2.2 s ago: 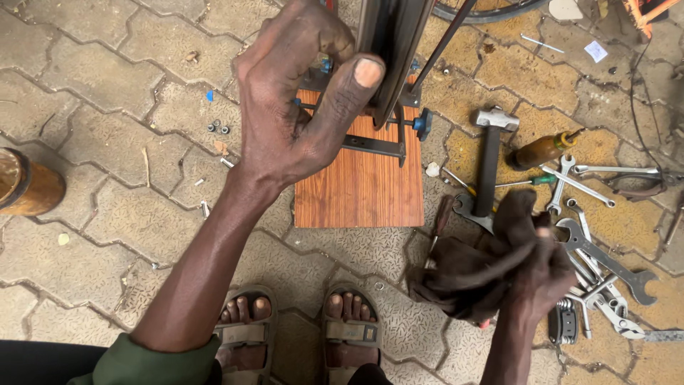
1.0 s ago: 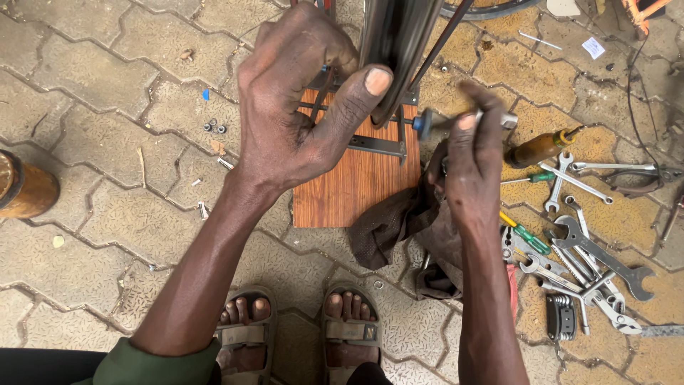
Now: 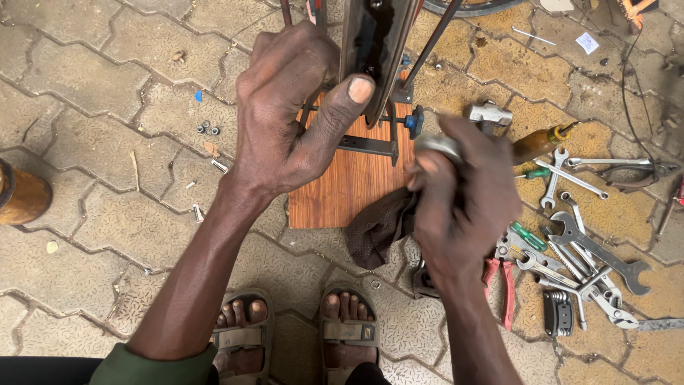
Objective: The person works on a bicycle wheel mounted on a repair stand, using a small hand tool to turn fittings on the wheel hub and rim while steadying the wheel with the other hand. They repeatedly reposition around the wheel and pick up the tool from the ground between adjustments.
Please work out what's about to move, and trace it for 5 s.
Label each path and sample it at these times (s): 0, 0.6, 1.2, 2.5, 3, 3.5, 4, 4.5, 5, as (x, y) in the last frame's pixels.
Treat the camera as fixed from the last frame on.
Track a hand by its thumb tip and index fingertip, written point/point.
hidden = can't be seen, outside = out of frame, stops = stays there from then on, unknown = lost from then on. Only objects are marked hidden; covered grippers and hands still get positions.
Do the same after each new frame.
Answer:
black spoked bicycle wheel: (377, 48) (385, 46) (384, 47) (376, 48) (373, 51) (375, 41) (379, 2) outside outside
round silver spoke wrench: (438, 149) (461, 148) (434, 160) (422, 170) (422, 170) (430, 163) (452, 103) (456, 74) (454, 47)
left hand: (370, 87)/(338, 97) (353, 55)/(352, 30) (322, 77)/(337, 91) (349, 119)/(347, 90) (308, 49)/(319, 68) (348, 90)/(349, 88) (351, 82)/(340, 101) (356, 111)/(357, 82) (360, 100)/(358, 56)
right hand: (439, 149)/(443, 127) (469, 146)/(465, 127) (424, 164)/(442, 147) (412, 177)/(422, 160) (415, 176)/(422, 161) (421, 171)/(428, 157) (426, 125)/(498, 73) (434, 106)/(512, 48) (436, 78)/(486, 19)

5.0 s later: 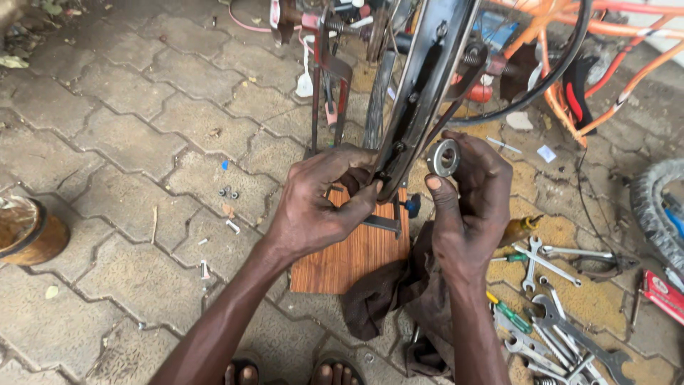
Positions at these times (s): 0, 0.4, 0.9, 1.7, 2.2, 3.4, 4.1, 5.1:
black spoked bicycle wheel: (421, 91) (442, 43) (445, 38) (445, 40) (445, 38) (454, 21) (452, 44) (450, 28)
round silver spoke wrench: (445, 158) hidden hidden hidden hidden hidden (441, 6) hidden
left hand: (375, 188)/(377, 158) (418, 87)/(410, 38) (430, 27)/outside outside/(437, 43) (429, 152)/(403, 63) (465, 105)/(422, 1) outside/(445, 27) (469, 108)/outside
right hand: (431, 178)/(466, 143) (428, 86)/(451, 38) (428, 21)/outside (452, 37)/(453, 26) (459, 3)/outside (447, 23)/outside (456, 25)/(463, 14) (452, 72)/(455, 54)

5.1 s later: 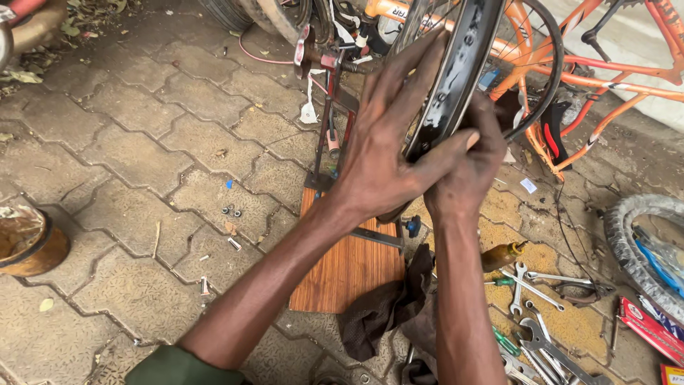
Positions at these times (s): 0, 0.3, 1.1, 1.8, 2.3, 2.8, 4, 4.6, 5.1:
black spoked bicycle wheel: (449, 80) (456, 74) (448, 99) (444, 96) (449, 92) (454, 82) (442, 106) (447, 97) (445, 95)
left hand: (463, 145)/(431, 54) (465, 129)/(439, 40) (417, 68)/(432, 90) (444, 175)/(414, 91) (461, 146)/(430, 75) (463, 134)/(430, 50) (432, 54)/(436, 91) (400, 58)/(429, 78) (410, 63)/(448, 80)
right hand: (448, 114)/(451, 99) (447, 93)/(455, 63) (448, 98)/(449, 89) (441, 136)/(468, 113) (460, 123)/(484, 99) (448, 98)/(467, 62) (426, 103)/(443, 65) (399, 94)/(443, 67) (415, 102)/(446, 51)

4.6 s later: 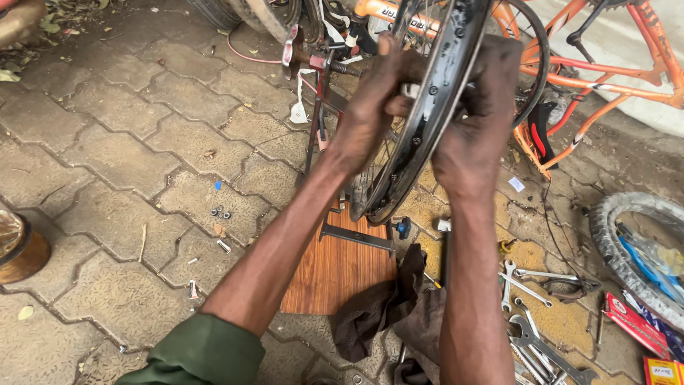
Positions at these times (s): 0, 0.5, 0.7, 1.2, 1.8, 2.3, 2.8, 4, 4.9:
round silver spoke wrench: (413, 92) (417, 80) (419, 75) hidden hidden (424, 45) (488, 85) (418, 83) hidden
left hand: (387, 56)/(416, 78) (397, 62)/(436, 80) (387, 54)/(429, 70) (401, 50)/(430, 69) (411, 56)/(433, 82) (423, 187)/(401, 128) (445, 155)/(417, 91) (421, 105)/(416, 61) (409, 68)/(401, 119)
right hand: (386, 93)/(430, 66) (403, 101)/(433, 50) (404, 83)/(440, 74) (423, 92)/(431, 70) (417, 89)/(419, 45) (429, 61)/(440, 49) (464, 104)/(491, 104) (424, 87)/(436, 76) (433, 123)/(427, 71)

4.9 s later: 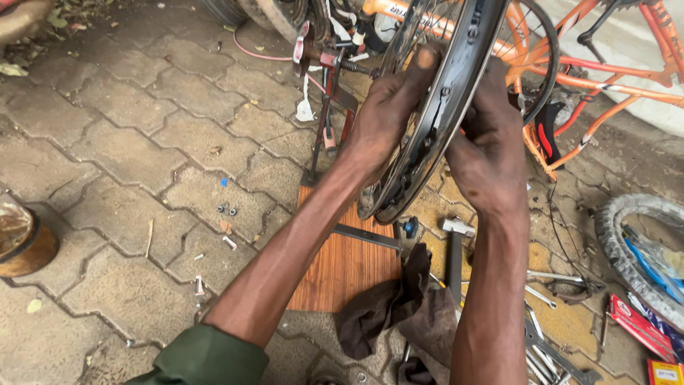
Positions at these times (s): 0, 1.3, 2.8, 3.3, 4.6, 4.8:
black spoked bicycle wheel: (440, 96) (445, 87) (444, 96) (448, 65) (452, 78) (441, 101)
left hand: (420, 65)/(409, 117) (447, 161)/(419, 73) (394, 51)/(444, 86) (420, 51)/(454, 74) (462, 18)/outside (460, 18)/outside
right hand: (444, 122)/(439, 68) (451, 114)/(485, 93) (412, 92)/(456, 78) (407, 98)/(453, 63) (445, 98)/(461, 102) (447, 114)/(460, 104)

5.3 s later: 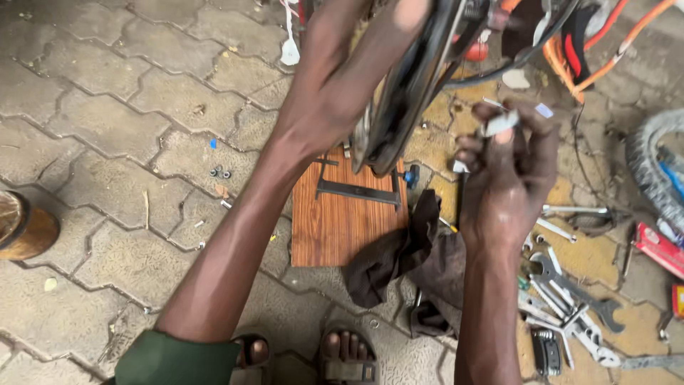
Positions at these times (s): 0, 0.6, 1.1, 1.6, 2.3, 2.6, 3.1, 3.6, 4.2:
black spoked bicycle wheel: (415, 80) (391, 110) (398, 117) (391, 116) (390, 110) (392, 109) (383, 100) (370, 104) (382, 90)
round silver spoke wrench: (499, 124) (435, 226) (423, 230) (416, 234) (417, 237) (413, 237) (431, 205) (435, 173) (435, 157)
left hand: (395, 34)/(406, 1) (345, 122)/(345, 111) (392, 137)/(355, 140) (373, 144)/(351, 158) (373, 151)/(345, 149) (372, 142)/(371, 148) (358, 171)/(361, 161) (357, 175)/(356, 158) (361, 159)/(354, 164)
right hand: (501, 130)/(516, 105) (421, 233)/(437, 212) (409, 242)/(423, 219) (404, 244)/(415, 221) (405, 247)/(415, 224) (403, 249)/(412, 226) (419, 216)/(437, 196) (417, 187)/(445, 160) (412, 174)/(444, 139)

